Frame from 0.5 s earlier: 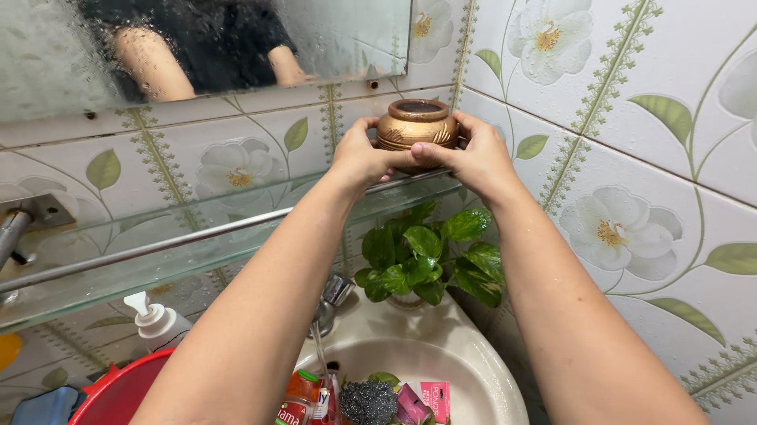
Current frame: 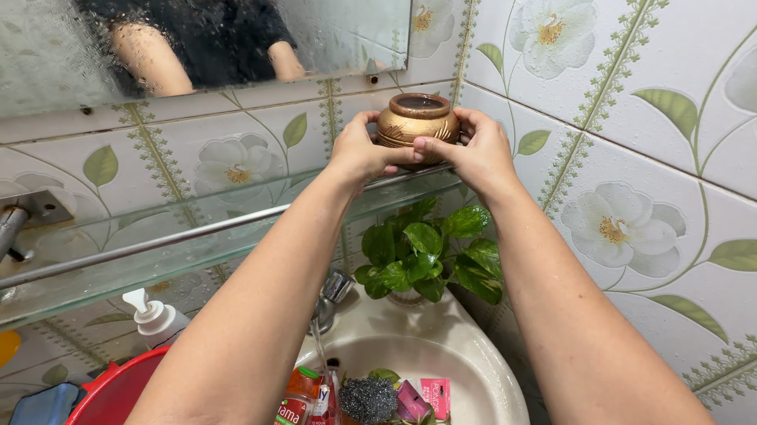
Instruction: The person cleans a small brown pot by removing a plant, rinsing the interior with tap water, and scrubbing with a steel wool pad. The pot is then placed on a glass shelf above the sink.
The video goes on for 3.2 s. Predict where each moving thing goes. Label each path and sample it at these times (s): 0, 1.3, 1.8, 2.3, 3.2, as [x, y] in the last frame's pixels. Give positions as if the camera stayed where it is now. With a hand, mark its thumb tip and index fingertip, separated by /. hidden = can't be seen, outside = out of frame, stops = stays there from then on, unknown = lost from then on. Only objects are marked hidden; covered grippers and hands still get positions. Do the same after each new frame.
leafy green plant cutting: [408, 416] [408, 416] [408, 416] [408, 416] outside
left hand: [416, 159]/[380, 116] [404, 147]/[365, 101] [380, 364]/[375, 337] outside/[358, 399] [344, 395]/[352, 390]
right hand: [419, 145]/[441, 112] [401, 315]/[401, 330] [356, 396]/[358, 397] outside/[392, 364] [424, 403]/[419, 387]

